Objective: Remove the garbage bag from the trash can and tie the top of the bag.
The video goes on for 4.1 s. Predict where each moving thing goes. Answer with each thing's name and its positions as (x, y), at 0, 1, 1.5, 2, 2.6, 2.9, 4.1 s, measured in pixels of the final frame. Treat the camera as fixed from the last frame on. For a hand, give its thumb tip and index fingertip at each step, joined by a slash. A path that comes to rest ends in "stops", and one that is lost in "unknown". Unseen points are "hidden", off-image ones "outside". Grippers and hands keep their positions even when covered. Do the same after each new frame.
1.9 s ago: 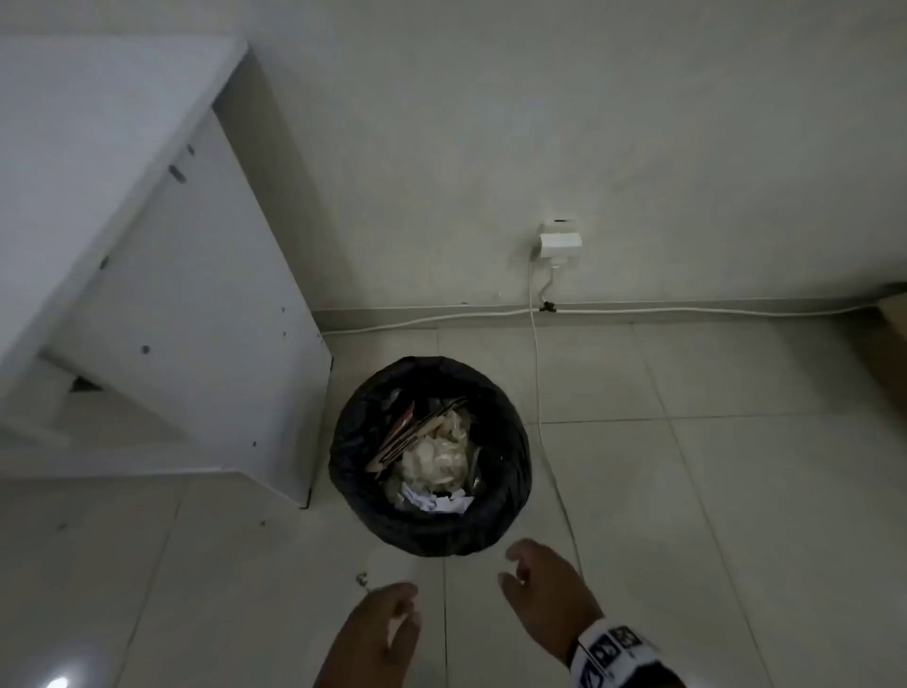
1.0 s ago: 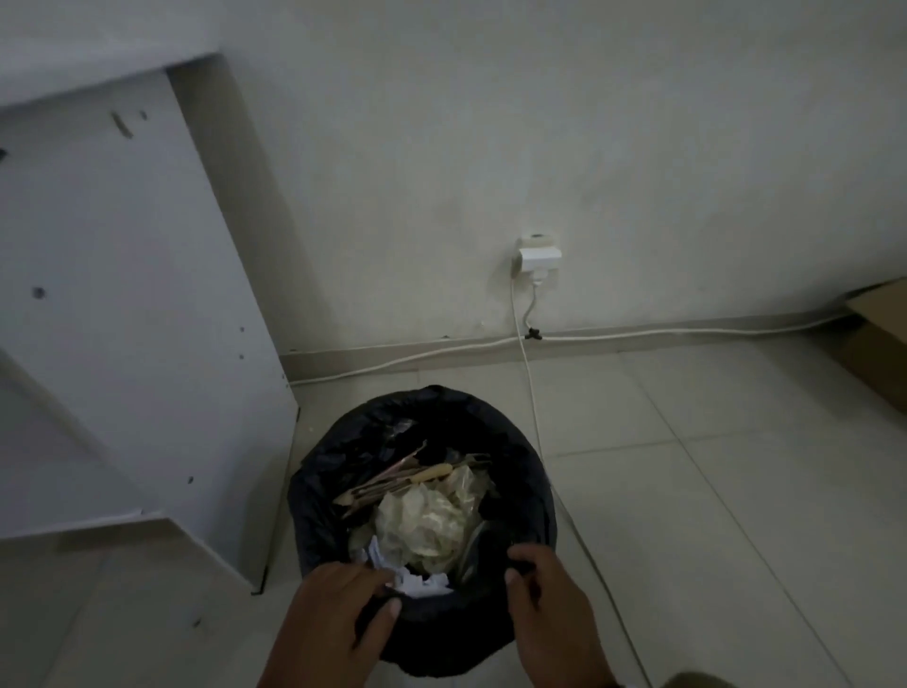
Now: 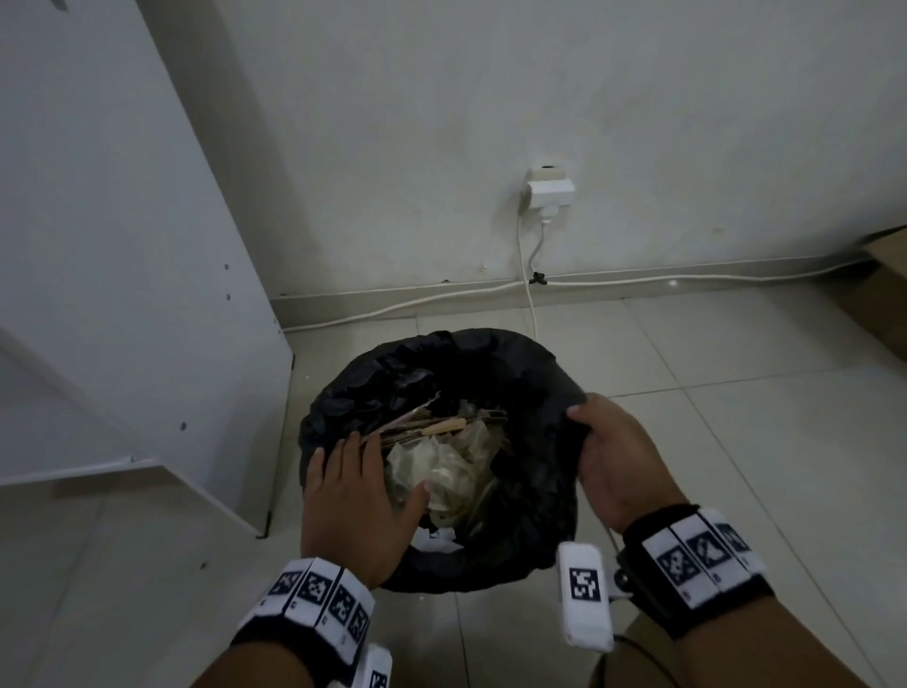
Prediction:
black garbage bag with red drawstring: (444, 460) (424, 449) (422, 457) (447, 462) (438, 458) (451, 449) (451, 432)
left hand: (427, 486)/(374, 448) (393, 439)/(356, 428) (342, 428)/(316, 379) (385, 418)/(392, 392) (361, 365)/(359, 376) (329, 392)/(327, 404) (324, 402)/(316, 428)
right hand: (564, 409)/(554, 414) (395, 361)/(407, 366) (394, 425)/(376, 426) (458, 407)/(441, 415) (395, 369)/(391, 360) (452, 335)/(449, 338) (391, 313)/(386, 322)

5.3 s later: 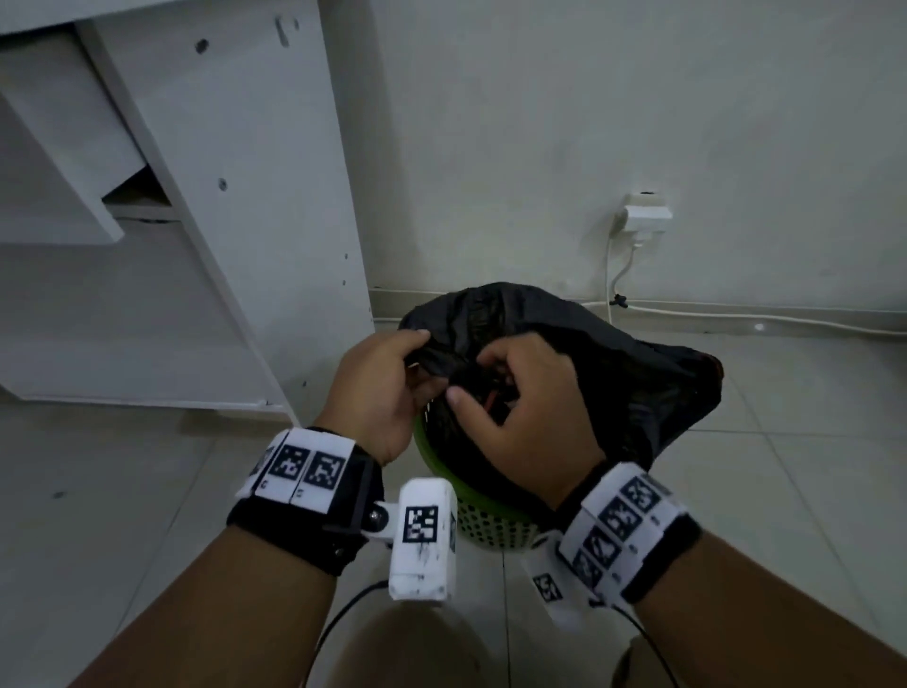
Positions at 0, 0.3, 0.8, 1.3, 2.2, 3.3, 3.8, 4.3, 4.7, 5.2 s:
black garbage bag with red drawstring: (546, 390) (540, 394) (509, 402) (503, 385) (517, 381) (535, 412) (533, 417) (535, 423) (518, 416) (504, 412)
left hand: (423, 334)/(433, 328) (406, 319)/(387, 310) (451, 303)/(456, 316) (476, 281)/(474, 222) (522, 273)/(524, 271) (514, 307)/(502, 325) (574, 360)/(563, 371) (604, 365)/(596, 371) (667, 353)/(634, 307) (612, 388)/(604, 417)
right hand: (453, 392)/(480, 367) (506, 403)/(504, 407) (512, 319)/(504, 321) (525, 303)/(510, 310) (542, 277)/(535, 279) (634, 345)/(637, 352) (664, 384)/(656, 373) (665, 387)/(666, 380) (656, 335)/(653, 328) (720, 303)/(700, 307)

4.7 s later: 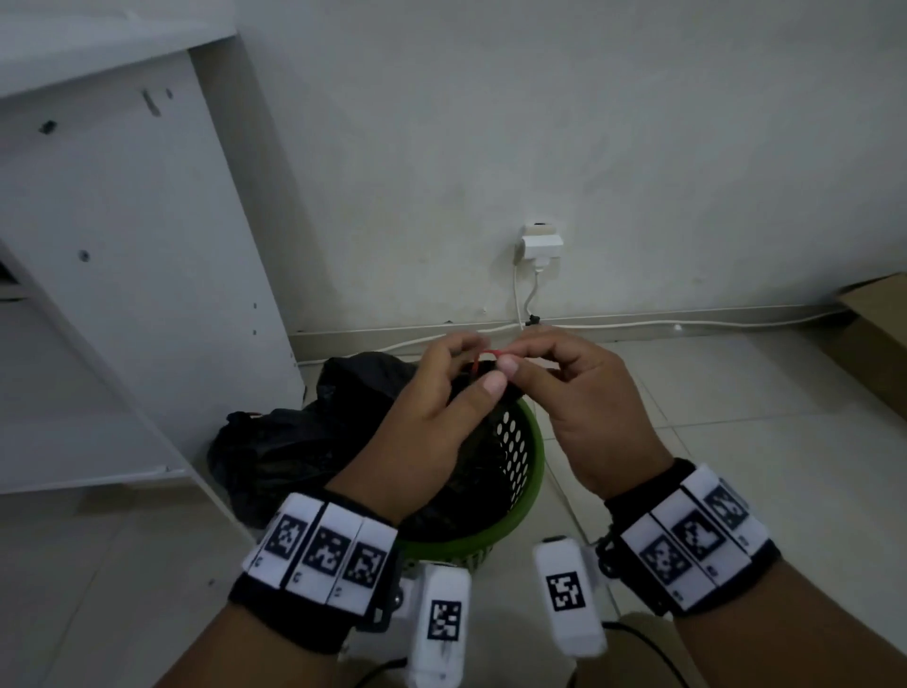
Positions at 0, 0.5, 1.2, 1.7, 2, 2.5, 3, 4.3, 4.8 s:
black garbage bag with red drawstring: (390, 451) (387, 447) (410, 465) (420, 463) (417, 466) (422, 463) (420, 455) (384, 457) (388, 456)
left hand: (505, 378)/(489, 338) (486, 411)/(484, 439) (423, 437)/(424, 449) (439, 440)/(437, 454) (451, 448)/(447, 463) (472, 461)/(463, 462) (354, 398)/(364, 396) (339, 359)/(348, 362) (284, 346)/(300, 348)
right hand: (504, 362)/(500, 356) (556, 328)/(540, 333) (527, 430)/(538, 438) (531, 425)/(531, 424) (473, 442)/(460, 438) (481, 451)/(501, 462) (485, 432)/(501, 454) (348, 428)/(378, 354) (341, 397)/(316, 379)

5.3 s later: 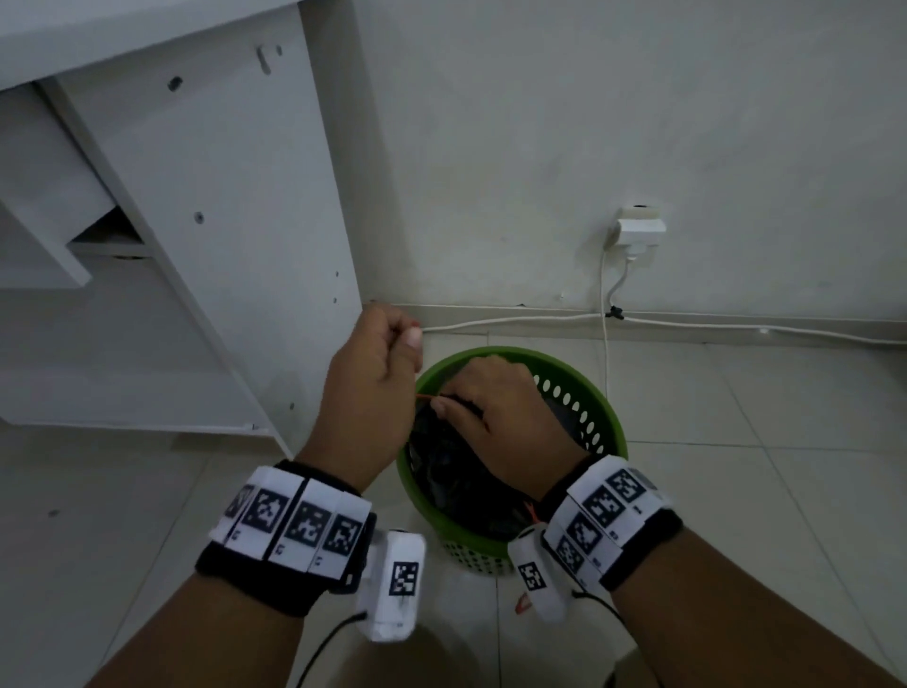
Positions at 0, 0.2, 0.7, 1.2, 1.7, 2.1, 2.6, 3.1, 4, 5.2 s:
black garbage bag with red drawstring: (485, 461) (482, 459) (485, 460) (494, 466) (495, 464) (494, 466) (500, 452) (502, 454) (513, 469) (510, 465)
left hand: (412, 329)/(417, 344) (452, 382)/(450, 368) (405, 397)/(390, 420) (470, 377)/(464, 375) (447, 405)/(442, 420) (430, 413)/(423, 431) (446, 379)/(447, 411) (451, 387)/(456, 417) (493, 358)/(516, 437) (499, 400)/(510, 418)
right hand: (435, 396)/(440, 407) (453, 403)/(456, 398) (482, 411)/(484, 407) (469, 394)/(461, 392) (481, 419)/(478, 412) (480, 414)/(481, 410) (537, 398)/(566, 364) (537, 431)/(535, 441) (512, 406)/(512, 422) (519, 403)/(519, 389)

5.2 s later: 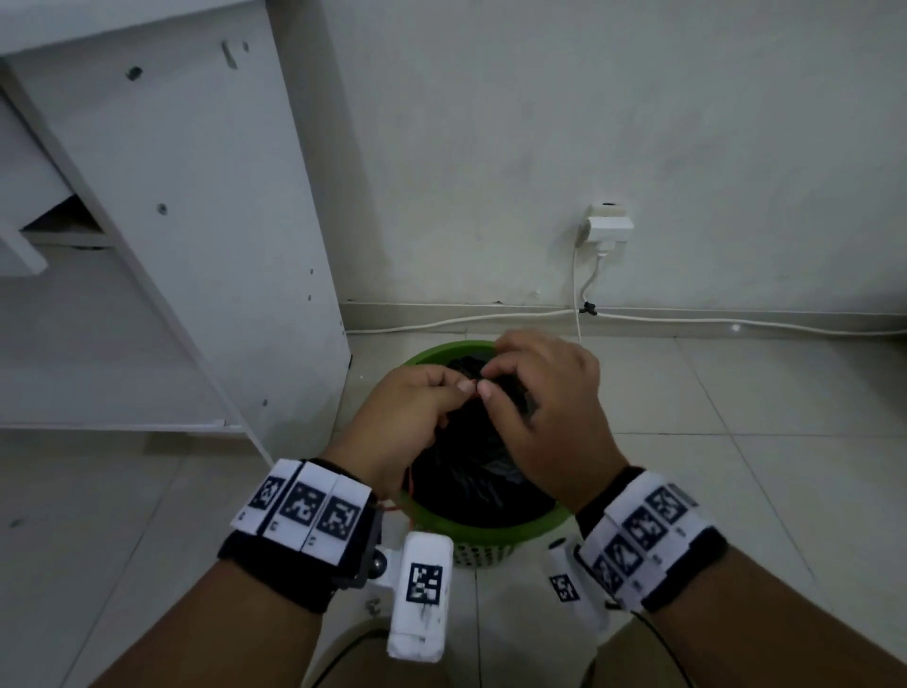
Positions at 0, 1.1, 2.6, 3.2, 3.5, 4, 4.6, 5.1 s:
black garbage bag with red drawstring: (478, 448) (485, 441) (477, 445) (467, 459) (469, 459) (476, 452) (470, 462) (465, 468)
left hand: (467, 386)/(477, 403) (491, 351)/(477, 378) (439, 355)/(435, 395) (475, 345)/(463, 351) (483, 360)/(465, 398) (463, 382)/(476, 416) (477, 421)/(476, 405) (456, 393)/(459, 417)
right hand: (485, 387)/(485, 374) (535, 317)/(556, 368) (538, 331)/(541, 370) (463, 418)/(459, 393) (471, 431)/(479, 397) (461, 426)/(478, 376) (470, 393)/(477, 418) (463, 439)/(467, 402)

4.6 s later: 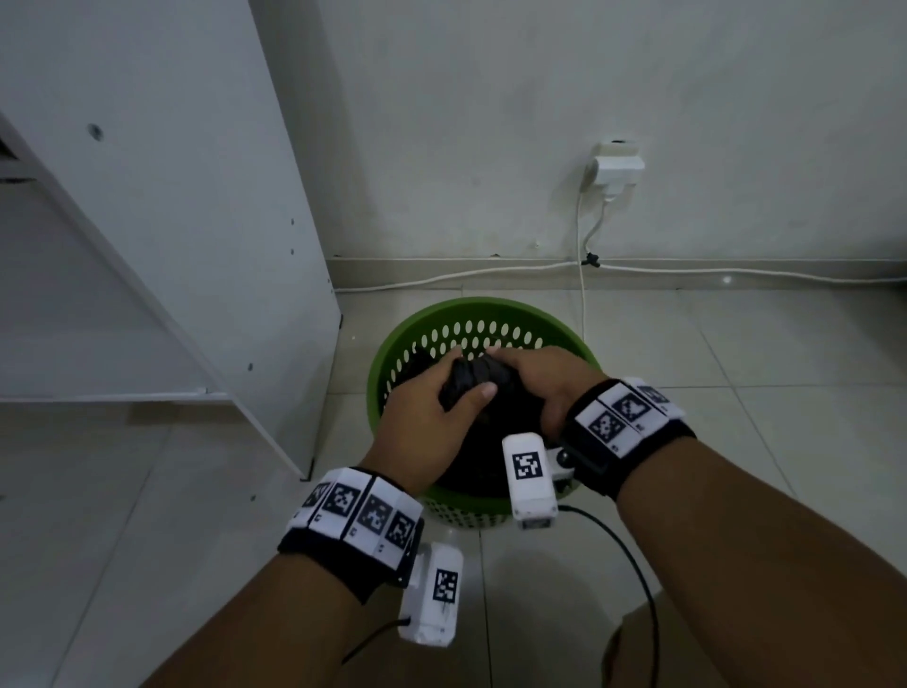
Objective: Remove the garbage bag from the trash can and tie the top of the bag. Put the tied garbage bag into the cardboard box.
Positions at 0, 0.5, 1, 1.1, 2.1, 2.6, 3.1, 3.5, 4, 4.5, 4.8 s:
black garbage bag with red drawstring: (479, 426) (472, 432) (476, 441) (478, 443) (468, 445) (454, 439) (454, 431) (480, 399) (529, 336) hidden hidden
left hand: (487, 382)/(484, 364) (461, 351)/(464, 377) (471, 389)/(469, 396) (463, 382)/(461, 400) (471, 327)/(485, 398) (444, 501)/(398, 406) (453, 535)/(383, 402) (468, 525)/(370, 404) (457, 509)/(359, 447) unknown
right hand: (477, 351)/(483, 378) (470, 401)/(473, 362) (473, 358)/(475, 376) (469, 371)/(483, 348) (439, 426)/(463, 400) (450, 398)/(470, 398) (463, 369)/(463, 375) (518, 301)/(507, 303) (588, 177)/(562, 197) unknown

